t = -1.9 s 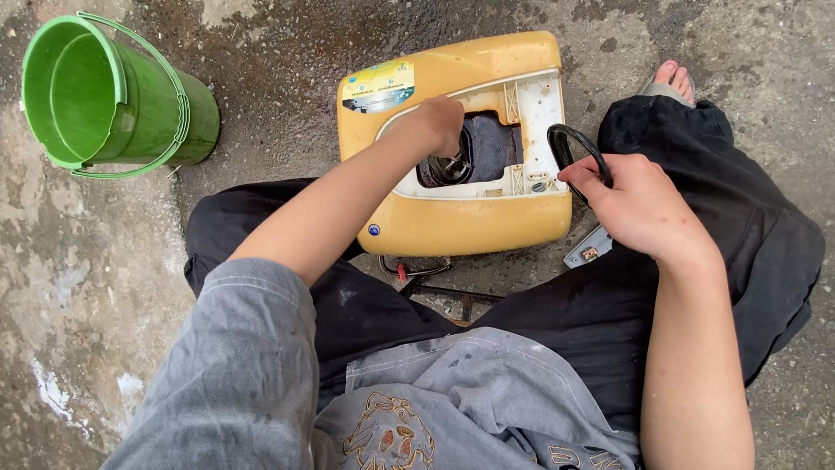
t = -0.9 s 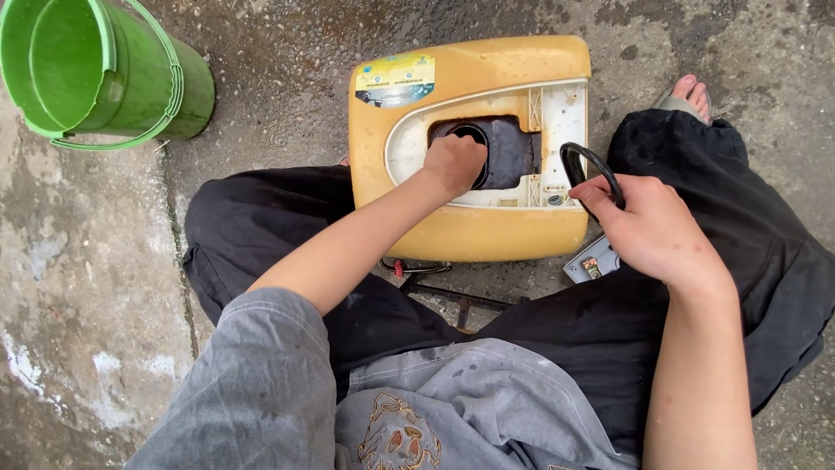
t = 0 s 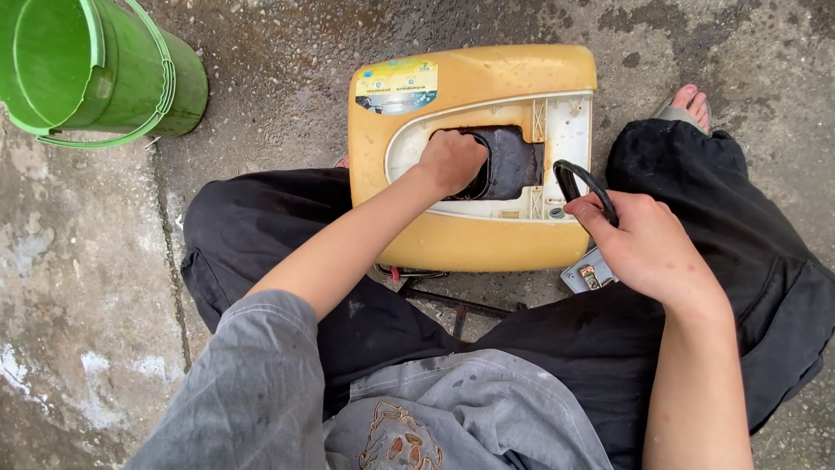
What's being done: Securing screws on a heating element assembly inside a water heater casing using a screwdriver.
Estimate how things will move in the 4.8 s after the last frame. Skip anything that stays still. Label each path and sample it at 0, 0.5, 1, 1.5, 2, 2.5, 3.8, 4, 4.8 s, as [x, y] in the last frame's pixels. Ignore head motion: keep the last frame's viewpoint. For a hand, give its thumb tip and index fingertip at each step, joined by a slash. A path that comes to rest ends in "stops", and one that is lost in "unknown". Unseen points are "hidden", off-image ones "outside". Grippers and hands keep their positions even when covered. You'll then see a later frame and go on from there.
black rubber gasket ring: [584, 195] [584, 201] [582, 200] [567, 198] [512, 166] [502, 163] [483, 146] [488, 133] [489, 133]
metal heating element assembly: [469, 157] [468, 162] [476, 167] [484, 172] [484, 174] [490, 166] [466, 158] [467, 155] [479, 156]
left hand: [468, 156]/[462, 163] [467, 187]/[470, 194] [474, 169]/[467, 171] [486, 167]/[476, 170] [483, 168]/[474, 175] [487, 162]/[481, 173] [450, 188]/[441, 183] [462, 189]/[461, 191] [472, 169]/[468, 182]
right hand: [585, 214]/[582, 222] [584, 219]/[586, 229] [580, 220]/[584, 230] [565, 215]/[573, 224] [505, 192]/[504, 189] [494, 193]/[497, 188] [484, 177]/[493, 181] [489, 164]/[504, 166] [495, 165]/[509, 164]

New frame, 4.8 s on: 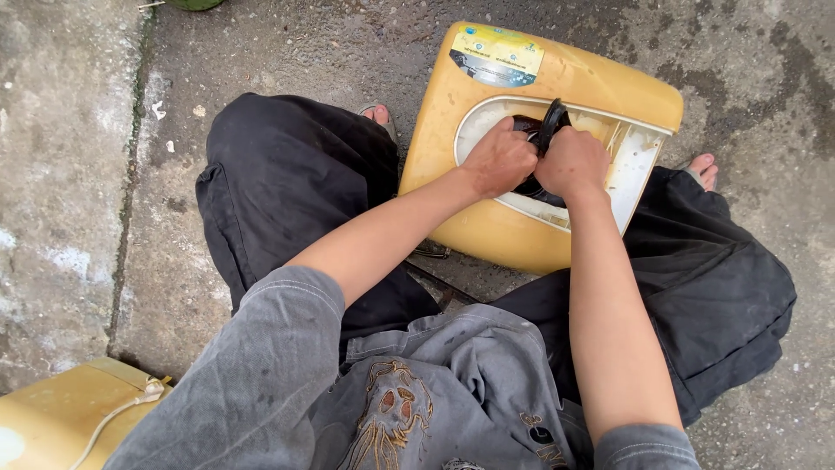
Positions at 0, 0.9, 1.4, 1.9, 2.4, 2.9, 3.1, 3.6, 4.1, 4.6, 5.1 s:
black rubber gasket ring: [553, 128] [550, 147] [555, 142] [554, 153] [568, 145] [549, 155] [548, 158] [549, 160] [553, 130] [535, 131] [539, 125]
metal heating element assembly: [536, 146] [536, 151] [540, 150] [542, 156] [536, 157] [539, 159] [534, 163] [535, 162] [533, 157] [529, 162] [526, 167]
left hand: [525, 156]/[518, 167] [522, 164]/[506, 165] [519, 157]/[506, 157] [525, 167]/[506, 173] [527, 165]/[514, 174] [517, 168]/[501, 167] [516, 169]/[499, 168] [521, 170]/[501, 172] [519, 163]/[503, 178] [523, 159]/[510, 178] [522, 168]/[511, 182]
right hand: [547, 161]/[558, 164] [537, 179]/[549, 191] [532, 173]/[546, 181] [538, 182]/[554, 188] [550, 177]/[552, 169] [539, 178]/[546, 194] [542, 186]/[547, 195] [538, 191]/[542, 193] [545, 158]/[544, 143] [536, 167]/[550, 170] [547, 155]/[557, 163]

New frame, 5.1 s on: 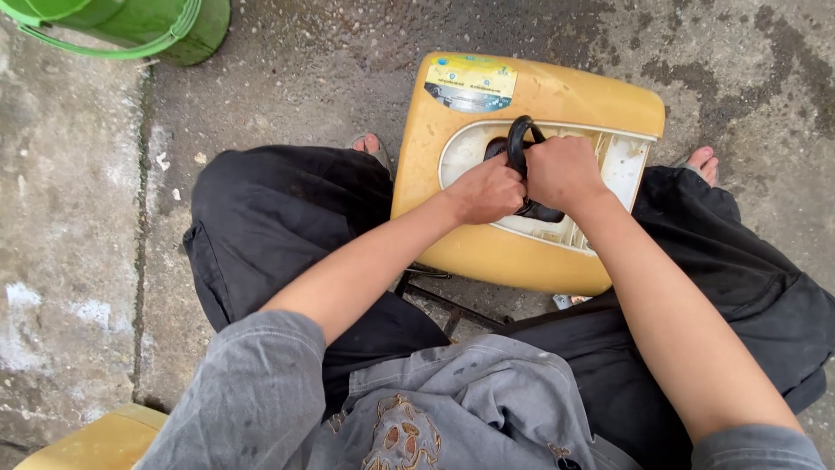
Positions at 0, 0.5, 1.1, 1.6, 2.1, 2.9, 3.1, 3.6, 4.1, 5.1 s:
black rubber gasket ring: [524, 144] [519, 142] [528, 163] [524, 166] [531, 176] [510, 182] [504, 180] [493, 184] [509, 173] [530, 168]
metal heating element assembly: [518, 185] [515, 191] [510, 184] [510, 170] [513, 170] [500, 181] [500, 182] [501, 186] [506, 175] [518, 175]
left hand: [514, 187]/[506, 201] [509, 191]/[492, 200] [500, 175]/[493, 183] [494, 169]/[495, 174] [497, 168]/[495, 179] [502, 170]/[482, 183] [500, 167]/[479, 182] [509, 165]/[488, 184] [493, 179]/[482, 199] [507, 187]/[495, 198]
right hand: [537, 172]/[548, 179] [527, 170]/[544, 178] [527, 189]/[534, 195] [530, 183]/[536, 192] [530, 181]/[540, 201] [515, 184]/[523, 200] [509, 183]/[516, 197] [506, 188]/[515, 202] [514, 200]/[521, 202] [527, 196]/[536, 202]

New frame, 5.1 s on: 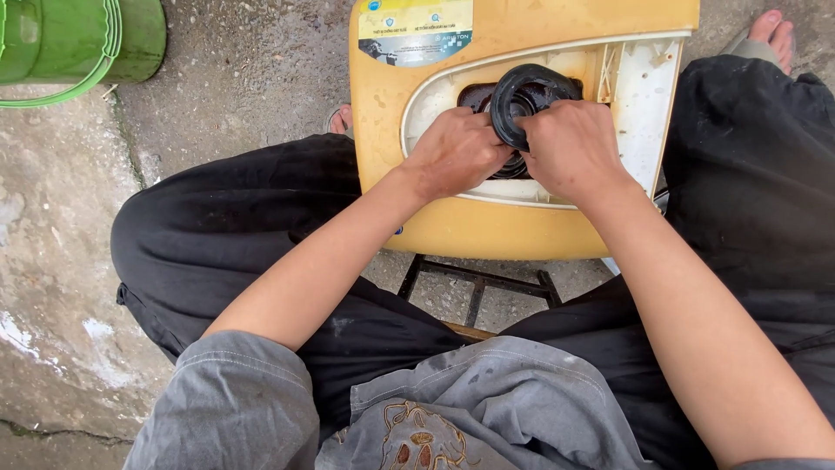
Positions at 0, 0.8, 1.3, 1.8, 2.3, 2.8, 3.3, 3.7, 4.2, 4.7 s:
black rubber gasket ring: [532, 106] [534, 109] [532, 145] [519, 132] [553, 99] [531, 106] [523, 103] [524, 101] [509, 116] [515, 115]
metal heating element assembly: [515, 120] [506, 134] [506, 117] [504, 127] [510, 126] [503, 121] [514, 116] [516, 114] [496, 127] [502, 127]
left hand: [501, 141]/[489, 157] [485, 128]/[492, 133] [489, 137]/[490, 140] [499, 147]/[494, 158] [498, 158]/[495, 179] [497, 153]/[490, 167] [489, 131]/[484, 150] [488, 130]/[484, 147] [479, 151]/[474, 154] [474, 128]/[481, 124]
right hand: [535, 142]/[547, 149] [522, 140]/[527, 140] [511, 159]/[493, 173] [515, 147]/[514, 159] [537, 137]/[536, 131] [526, 150]/[535, 159] [536, 148]/[537, 157] [534, 144]/[532, 149] [526, 148]/[531, 153] [521, 151]/[523, 154]

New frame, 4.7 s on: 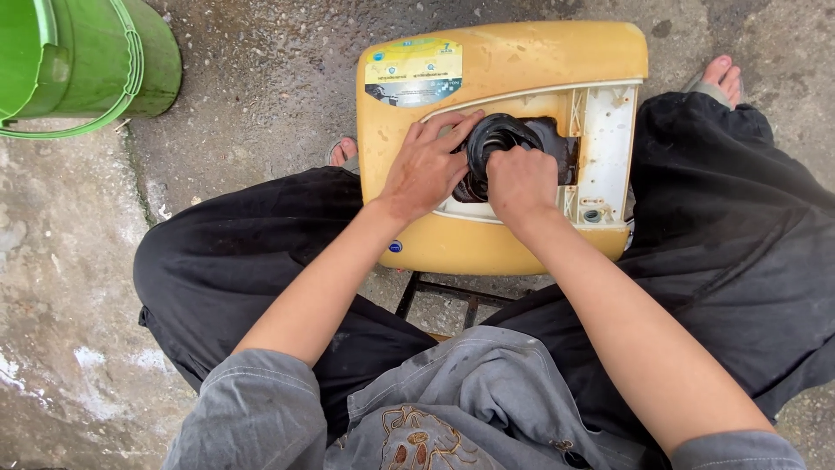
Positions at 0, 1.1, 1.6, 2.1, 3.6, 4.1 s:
black rubber gasket ring: [502, 146] [517, 137] [602, 129] [607, 123] [584, 161] [579, 153]
metal heating element assembly: [492, 157] [495, 162] [498, 157] [498, 162] [477, 172] [483, 178]
left hand: [468, 157]/[474, 154] [486, 170]/[481, 153] [491, 161]/[481, 156] [489, 171]/[488, 153] [478, 187]/[477, 194] [467, 177]/[475, 179]
right hand: [509, 176]/[511, 179] [511, 176]/[530, 178] [583, 156]/[588, 183] [589, 150]/[588, 176] [571, 172]/[598, 204] [570, 164]/[592, 193]

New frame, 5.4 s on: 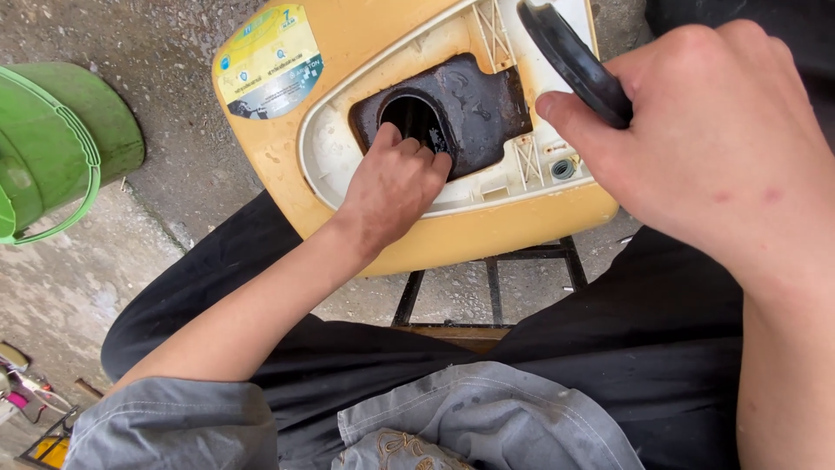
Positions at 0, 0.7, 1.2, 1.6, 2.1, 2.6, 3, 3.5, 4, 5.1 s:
black rubber gasket ring: [574, 64] [571, 64] [567, 62] [529, 85] [441, 115] [443, 99] [415, 92] [394, 86] [388, 89] [417, 164]
metal heating element assembly: [432, 141] [441, 145] [441, 144] [432, 148] [436, 116] [429, 152] [412, 176] [429, 165] [424, 160] [404, 143]
left hand: [425, 167]/[422, 171] [426, 159]/[419, 161] [441, 145]/[425, 146] [418, 136]/[403, 126] [406, 125]/[413, 137] [400, 130]/[402, 144] [371, 159]/[365, 133] [421, 190]/[403, 173] [399, 175]/[412, 180] [409, 150]/[420, 160]
right hand: [577, 101]/[618, 131] [584, 95]/[636, 105] [575, 94]/[623, 115] [537, 118]/[572, 120] [445, 160]/[474, 168] [451, 142]/[461, 152] [439, 138]/[454, 128] [444, 130]/[454, 130] [437, 134]/[454, 127] [428, 168]/[419, 155]

